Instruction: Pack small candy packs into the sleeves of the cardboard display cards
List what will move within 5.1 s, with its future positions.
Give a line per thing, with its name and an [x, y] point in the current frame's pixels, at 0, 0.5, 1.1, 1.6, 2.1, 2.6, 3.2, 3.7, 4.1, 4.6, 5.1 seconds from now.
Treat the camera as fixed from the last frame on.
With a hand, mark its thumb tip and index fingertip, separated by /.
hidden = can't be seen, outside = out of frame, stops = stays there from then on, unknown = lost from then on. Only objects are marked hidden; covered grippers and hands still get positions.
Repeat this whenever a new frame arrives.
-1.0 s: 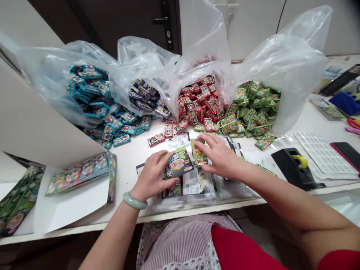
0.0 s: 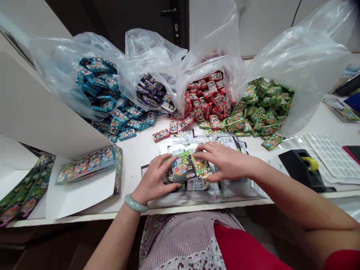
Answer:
black and green display card with sleeve: [176, 170] [178, 170] [173, 164] [164, 164] [161, 166] [168, 168] [170, 170] [167, 167] [160, 167] [149, 169] [148, 167]
red candy pack: hidden hidden hidden [213, 119] [198, 151] [192, 153] [193, 160] [181, 159] hidden hidden hidden
purple candy pack: hidden hidden hidden hidden hidden hidden hidden hidden [161, 105] [159, 106] [161, 97]
left hand: [179, 183]/[178, 156] [179, 186]/[180, 158] [176, 176]/[172, 152] [167, 176]/[162, 153] [166, 176]/[159, 154] [170, 181]/[165, 157] [173, 185]/[170, 159] [173, 180]/[165, 157] [164, 180]/[155, 157] [154, 179]/[144, 158] [151, 179]/[140, 158]
right hand: [208, 176]/[192, 156] [206, 174]/[191, 156] [194, 158]/[191, 151] [211, 119]/[216, 114] [209, 152]/[201, 151] [197, 165]/[188, 146] [198, 169]/[183, 154] [184, 161]/[178, 152] [166, 118]/[165, 114] [167, 109]/[165, 107] [161, 107]/[163, 105]

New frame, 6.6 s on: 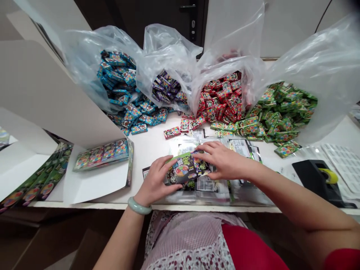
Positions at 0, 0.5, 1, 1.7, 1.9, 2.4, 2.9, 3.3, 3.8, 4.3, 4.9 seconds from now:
black and green display card with sleeve: [179, 170] [175, 168] [163, 170] [162, 166] [170, 165] [180, 167] [181, 171] [184, 169] [183, 170] [185, 172] [182, 166]
blue candy pack: hidden hidden [157, 119] [200, 148] [205, 154] [207, 153] [205, 165] [206, 163] [204, 157] [204, 167] [193, 157]
left hand: [180, 185]/[178, 161] [181, 182]/[175, 158] [168, 186]/[157, 159] [166, 178]/[158, 156] [174, 177]/[168, 155] [180, 181]/[176, 157] [184, 186]/[182, 161] [183, 186]/[183, 160] [183, 185]/[181, 159] [185, 188]/[183, 162] [184, 178]/[177, 157]
right hand: [208, 174]/[193, 158] [195, 167]/[186, 152] [162, 124]/[158, 116] [203, 141]/[198, 139] [209, 150]/[207, 140] [210, 164]/[203, 144] [212, 173]/[196, 159] [211, 172]/[197, 157] [209, 172]/[199, 150] [210, 179]/[197, 158] [198, 173]/[195, 155]

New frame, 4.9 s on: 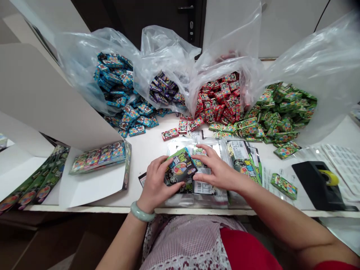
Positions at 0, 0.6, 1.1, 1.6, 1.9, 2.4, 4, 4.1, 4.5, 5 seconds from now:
black and green display card with sleeve: [179, 169] [197, 199] [193, 198] [193, 192] [197, 195] [195, 198] hidden hidden hidden [201, 193]
left hand: [181, 182]/[174, 160] [190, 189]/[183, 173] [184, 190]/[175, 168] [183, 186]/[177, 166] [180, 172]/[180, 170] [179, 175]/[179, 173] unknown
right hand: [195, 177]/[192, 158] [200, 181]/[190, 173] [207, 178]/[208, 163] [199, 172]/[193, 167] [200, 167]/[196, 169] [202, 170]/[202, 165] [224, 171]/[220, 163] [272, 158]/[265, 154] [287, 167]/[283, 166] [288, 163]/[286, 166]

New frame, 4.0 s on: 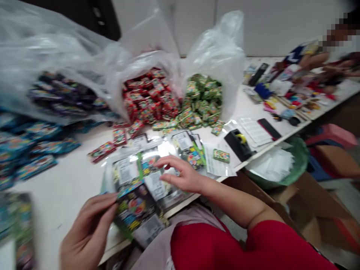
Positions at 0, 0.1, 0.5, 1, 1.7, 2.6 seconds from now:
black and green display card with sleeve: hidden hidden hidden [150, 206] [139, 225] [137, 228]
right hand: [163, 173]/[158, 166] [206, 142]/[203, 140] [222, 143]/[220, 143] [218, 141]/[219, 144] [133, 190]/[134, 193] [129, 202]/[129, 201]

